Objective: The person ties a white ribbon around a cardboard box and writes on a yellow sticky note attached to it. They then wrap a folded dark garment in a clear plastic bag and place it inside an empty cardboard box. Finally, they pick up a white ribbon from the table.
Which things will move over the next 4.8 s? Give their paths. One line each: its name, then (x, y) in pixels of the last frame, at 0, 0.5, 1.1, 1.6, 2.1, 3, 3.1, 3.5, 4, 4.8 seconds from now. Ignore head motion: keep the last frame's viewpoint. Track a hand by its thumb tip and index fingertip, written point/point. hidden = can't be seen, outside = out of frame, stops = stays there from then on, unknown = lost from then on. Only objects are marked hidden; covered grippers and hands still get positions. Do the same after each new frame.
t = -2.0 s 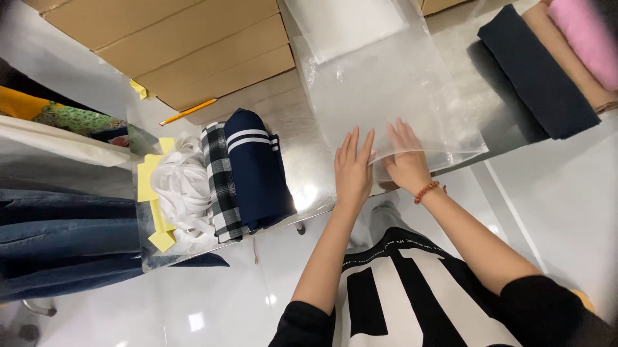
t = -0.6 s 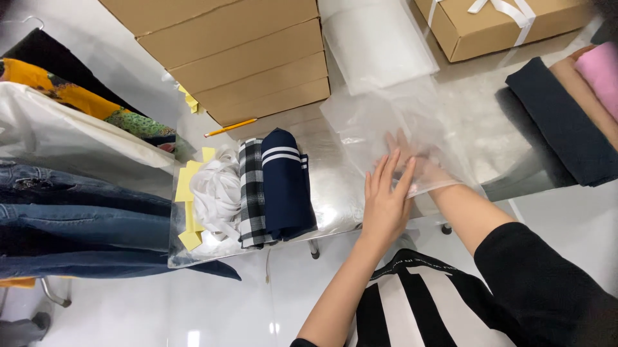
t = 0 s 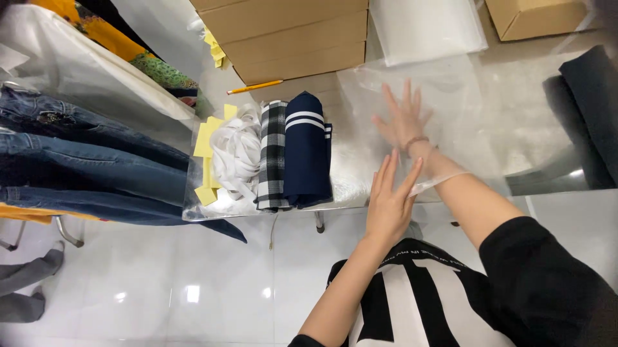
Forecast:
clear plastic bag: (420, 125) (451, 110) (454, 82) (449, 94) (445, 106) (469, 99) (470, 99) (515, 80) (551, 88) (479, 123)
folded dark garment: (594, 106) (594, 106) (594, 106) (594, 106) outside outside outside (593, 179) (551, 125) (486, 129)
left hand: (414, 189)/(421, 162) (457, 183)/(476, 167) (439, 156)/(463, 132) (440, 170)/(444, 141) (443, 179)/(435, 153) (456, 176)/(453, 169) (458, 166)/(453, 164) (506, 133)/(507, 123) (574, 158)/(579, 146) (461, 209)/(460, 220)
right hand: (373, 116)/(385, 85) (421, 61)/(467, 18) (435, 60)/(475, 9) (454, 176)/(457, 159) (607, 136)/outside outside outside/(614, 129) (585, 197)/(553, 169) (529, 134)/(516, 139) (470, 156)/(460, 156)

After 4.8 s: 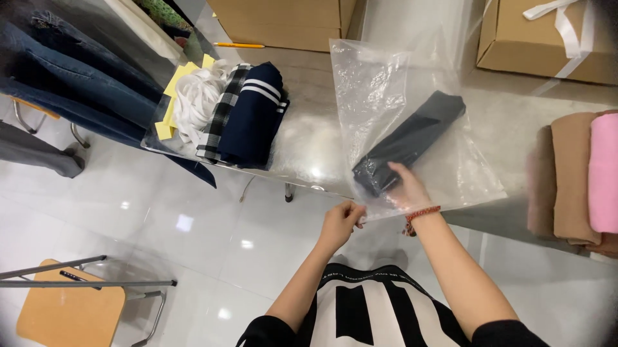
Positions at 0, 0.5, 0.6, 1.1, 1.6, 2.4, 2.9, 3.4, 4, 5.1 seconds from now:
clear plastic bag: (410, 135) (361, 160) (352, 161) (345, 180) (350, 180) (349, 175) (356, 176) (352, 181) (356, 172) (358, 156)
folded dark garment: (409, 142) (358, 133) (349, 141) (352, 154) (345, 154) (349, 145) (356, 108) stops
left hand: (366, 208)/(362, 217) (313, 235)/(309, 243) (294, 237)/(290, 244) (265, 229)/(267, 232) (289, 199)/(293, 206) (292, 190)/(291, 184) (294, 206)/(293, 202) (292, 200)/(300, 207) (289, 194)/(289, 187) (328, 149)/(322, 129)
right hand: (392, 163)/(389, 161) (336, 134)/(321, 138) (325, 145)/(317, 151) (321, 161)/(321, 176) (323, 183)/(323, 158) (327, 173)/(329, 149) (339, 144)/(343, 112) (373, 184)/(393, 161) (383, 262)/(385, 264) (365, 149)/(371, 131)

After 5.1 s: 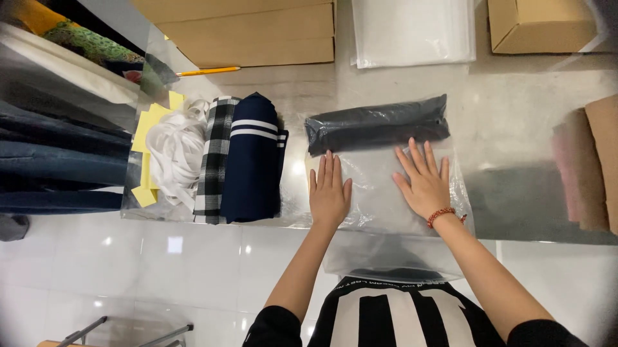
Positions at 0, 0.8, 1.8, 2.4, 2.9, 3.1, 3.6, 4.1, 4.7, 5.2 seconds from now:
clear plastic bag: (388, 183) (401, 149) (398, 155) (402, 167) (406, 174) (407, 175) (402, 168) (399, 162) (396, 149) (400, 107)
folded dark garment: (377, 126) (394, 76) (392, 91) (392, 104) (393, 111) (393, 113) (390, 104) (391, 105) (393, 89) (397, 74)
left hand: (350, 180)/(337, 158) (370, 138)/(357, 119) (339, 213)/(332, 192) (333, 247)/(322, 233) (341, 253)/(340, 251) (342, 252)/(342, 253) (332, 254)/(331, 255) (320, 216)/(309, 199) (324, 165)/(324, 167) (315, 94)/(313, 99)
right hand: (395, 173)/(395, 150) (402, 136)/(402, 117) (459, 218)/(482, 207) (490, 245)/(493, 245) (407, 252)/(407, 252) (364, 260)/(362, 255) (393, 261)/(405, 248) (482, 216)/(482, 202) (464, 161)/(466, 165) (506, 84)/(502, 91)

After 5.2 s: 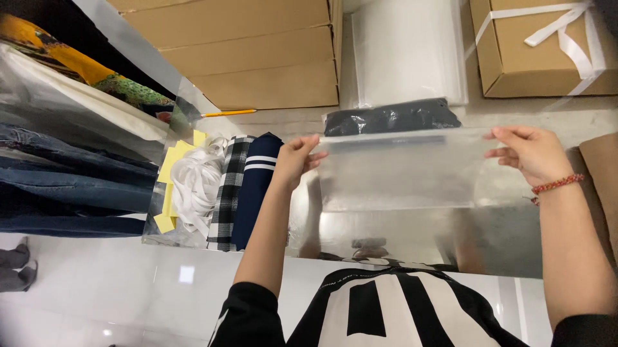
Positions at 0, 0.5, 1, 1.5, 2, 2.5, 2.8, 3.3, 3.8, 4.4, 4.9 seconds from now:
clear plastic bag: (396, 149) (403, 138) (399, 173) (396, 173) (399, 180) (400, 179) (398, 179) (400, 182) (404, 198) (403, 198) (394, 218)
folded dark garment: (390, 121) (398, 120) (395, 146) (393, 146) (395, 152) (395, 151) (394, 152) (397, 156) (402, 177) (403, 176) (395, 199)
left hand: (318, 137)/(317, 142) (315, 139)/(308, 151) (327, 210)/(320, 202) (333, 199)/(328, 205) (330, 218)/(321, 225) (327, 153)/(318, 152) (331, 150)/(325, 151) (339, 151)/(331, 148) (339, 173)/(332, 173) (334, 218)/(331, 228) (321, 241)/(317, 253)
right hand: (493, 130)/(490, 136) (506, 136)/(504, 143) (479, 204)/(476, 213) (470, 200)/(467, 204) (470, 211)/(473, 213) (474, 137)/(470, 146) (447, 130)/(452, 136) (447, 135)/(458, 137) (466, 157)/(470, 156) (477, 220)/(473, 225) (469, 249)/(472, 248)

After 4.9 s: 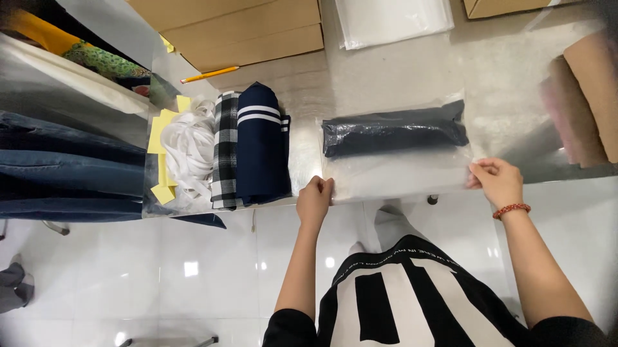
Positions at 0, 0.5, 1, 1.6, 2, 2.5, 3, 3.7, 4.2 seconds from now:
clear plastic bag: (396, 149) (391, 168) (389, 169) (389, 170) (392, 172) (390, 171) (389, 169) (383, 96) (388, 141)
folded dark garment: (394, 130) (389, 149) (386, 150) (387, 153) (387, 151) (386, 153) (386, 148) (382, 91) (388, 135)
left hand: (327, 183)/(324, 195) (322, 196)/(316, 208) (313, 204)/(303, 193) (328, 214)/(308, 188) (321, 191)/(322, 197) (323, 187)/(323, 189) (325, 185)/(326, 191) (306, 123)/(310, 135) (322, 175)/(322, 179)
right hand: (470, 167)/(473, 166) (470, 146)/(483, 144) (425, 150)/(445, 145) (438, 145)/(459, 132) (463, 167)/(460, 165) (454, 175)/(456, 179) (457, 163)/(455, 165) (468, 88)/(466, 96) (466, 151)/(462, 156)

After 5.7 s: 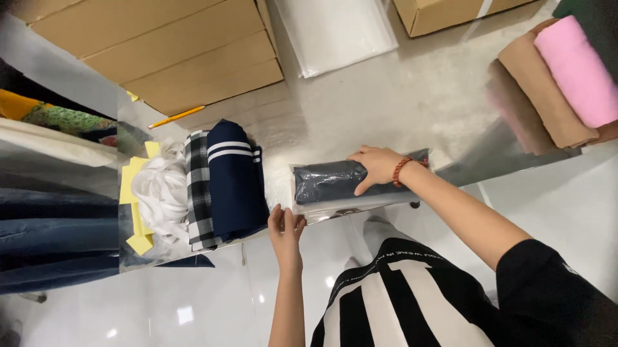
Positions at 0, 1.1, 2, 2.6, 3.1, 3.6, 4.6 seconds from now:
clear plastic bag: (359, 183) (379, 166) (491, 113) hidden hidden hidden (515, 119)
folded dark garment: (359, 179) (380, 164) (493, 112) hidden hidden hidden (515, 117)
plain cardboard box: hidden outside outside outside outside outside (379, 123)
left hand: (288, 207)/(280, 205) (331, 135)/(324, 138) (315, 94)/(314, 89) (213, 49)/(204, 32) (174, 93)/(171, 77) (136, 113)/(123, 108) (352, 206)/(366, 211)
right hand: (354, 197)/(349, 161) (380, 184)/(381, 150) (490, 107)/(526, 65) outside outside outside (492, 162)/(476, 147)

